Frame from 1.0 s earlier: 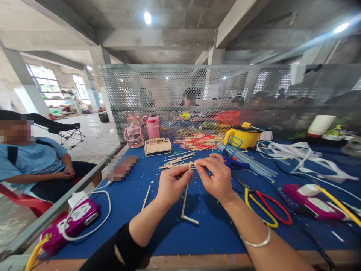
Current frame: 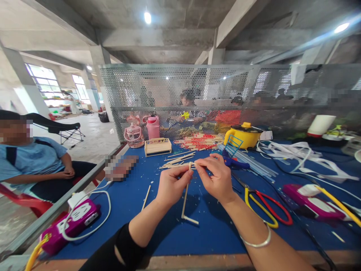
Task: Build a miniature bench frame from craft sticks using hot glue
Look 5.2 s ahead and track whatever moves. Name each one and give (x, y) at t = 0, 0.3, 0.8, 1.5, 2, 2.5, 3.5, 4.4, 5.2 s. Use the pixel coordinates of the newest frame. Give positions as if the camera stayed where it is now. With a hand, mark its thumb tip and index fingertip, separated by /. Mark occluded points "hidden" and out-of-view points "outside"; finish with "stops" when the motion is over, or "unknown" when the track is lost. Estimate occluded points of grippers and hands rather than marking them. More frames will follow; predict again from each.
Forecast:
U-shaped craft stick frame: (185, 196) (185, 196) (185, 195) (185, 195) (186, 195) (185, 194) (187, 193) (188, 196) (192, 199)
blue hot glue gun: (234, 163) (234, 163) (234, 163) (234, 163) (234, 163) (234, 163) (234, 163) hidden (223, 174)
right hand: (197, 165)/(195, 165) (198, 166)/(195, 165) (198, 166)/(195, 165) (198, 165)/(195, 165) (198, 166)/(195, 165) (197, 165)/(195, 166) (224, 168)/(218, 146) unknown

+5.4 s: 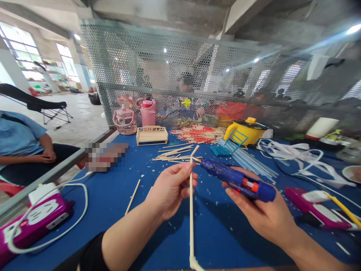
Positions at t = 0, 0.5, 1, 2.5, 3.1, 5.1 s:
U-shaped craft stick frame: (191, 205) (191, 205) (192, 206) (185, 187) (186, 187) (172, 172)
blue hot glue gun: (238, 179) (241, 179) (247, 180) (271, 216) (241, 210) (264, 232)
left hand: (193, 163)/(195, 165) (193, 165)/(196, 166) (196, 166)/(197, 167) (189, 159)/(187, 159) (189, 159)/(189, 159) (168, 150)/(171, 148)
right hand: (228, 190)/(223, 174) (230, 187)/(224, 173) (235, 189)/(229, 173) (268, 240)/(255, 210) (246, 231)/(231, 214) (264, 246)/(248, 226)

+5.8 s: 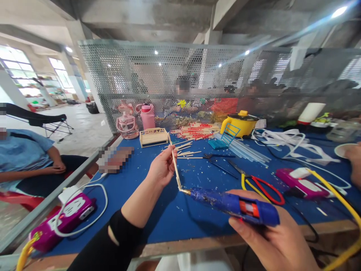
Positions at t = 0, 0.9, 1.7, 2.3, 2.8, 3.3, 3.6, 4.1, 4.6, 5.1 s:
U-shaped craft stick frame: (175, 166) (177, 168) (188, 183) (188, 184) (189, 184) (190, 178) (191, 175) (190, 176) (192, 180) (193, 181)
blue hot glue gun: (236, 205) (240, 195) (222, 159) (221, 158) (231, 153) (230, 142) (230, 138) (220, 151) stops
left hand: (170, 147)/(174, 146) (174, 148)/(177, 148) (190, 153)/(190, 155) (189, 154)/(191, 155) (190, 154)/(191, 155) (191, 153)/(190, 154) (189, 152)/(189, 154) (193, 155)/(189, 158) (196, 160)/(192, 153) (198, 162)/(194, 156)
right hand: (231, 214)/(226, 198) (235, 206)/(229, 193) (220, 168)/(219, 157) (220, 166)/(220, 156) (227, 163)/(228, 154) unknown

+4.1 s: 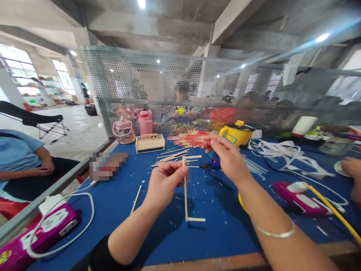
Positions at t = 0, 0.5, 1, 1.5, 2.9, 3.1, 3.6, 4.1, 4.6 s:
left hand: (189, 166)/(185, 168) (192, 171)/(188, 163) (193, 174)/(190, 166) (194, 176)/(192, 169) (193, 176)/(193, 171) (193, 176)/(193, 171) (193, 176)/(193, 171) (192, 170)/(187, 163) (180, 160)/(178, 164)
right hand: (212, 145)/(204, 142) (202, 167)/(203, 152) (202, 165)/(199, 163) (201, 166)/(199, 165) (202, 166)/(199, 166) (201, 166)/(200, 166) (201, 166)/(200, 165) (207, 168)/(218, 142) (179, 189)/(179, 199)

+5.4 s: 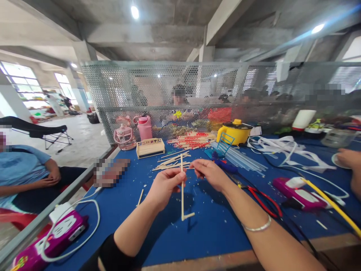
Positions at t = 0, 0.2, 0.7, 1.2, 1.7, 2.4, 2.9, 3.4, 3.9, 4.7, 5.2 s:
U-shaped craft stick frame: (183, 187) (181, 188) (182, 190) (183, 192) (175, 192) (167, 198) (175, 178) (169, 198) (171, 175) (181, 184) (181, 189)
left hand: (186, 172)/(187, 172) (186, 172)/(187, 172) (187, 173)/(188, 171) (189, 175)/(190, 174) (186, 172)/(187, 173) (185, 185)/(183, 188) (156, 153)/(160, 159) (181, 188)/(181, 187) (180, 170)/(180, 172) (181, 165)/(181, 163) (184, 169)/(184, 169)
right hand: (193, 163)/(192, 169) (197, 158)/(196, 156) (209, 150)/(200, 153) (192, 170)/(187, 164) (206, 150)/(200, 153) (187, 180)/(183, 179) (191, 176)/(190, 176) (187, 181)/(186, 183) (206, 154)/(206, 145) (178, 187)/(181, 193) (202, 153)/(192, 155)

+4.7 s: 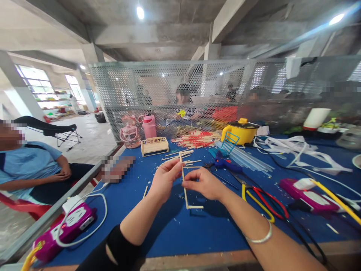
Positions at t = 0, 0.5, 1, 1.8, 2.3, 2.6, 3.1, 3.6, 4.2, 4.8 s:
U-shaped craft stick frame: (184, 181) (184, 186) (185, 189) (177, 198) (176, 203) (176, 203) (176, 203) (178, 200) (171, 191) (168, 185)
single wooden craft stick: (150, 209) (150, 209) (150, 209) (150, 209) (150, 209) (148, 213) (143, 215) (210, 196) (216, 206) (213, 207)
left hand: (184, 163)/(185, 161) (188, 167)/(187, 167) (189, 168)/(188, 168) (185, 183)/(180, 185) (146, 183)/(144, 183) (141, 225)/(142, 220) (149, 234)/(151, 231) (175, 199)/(172, 194) (169, 195)/(170, 177) (172, 197)/(169, 185)
right hand: (181, 184)/(185, 190) (205, 151)/(196, 153) (206, 153)/(203, 146) (207, 150)/(205, 152) (198, 158)/(196, 159) (159, 205)/(155, 208) (150, 204)/(150, 206) (214, 199)/(214, 198) (217, 208)/(215, 201) (214, 209)/(210, 201)

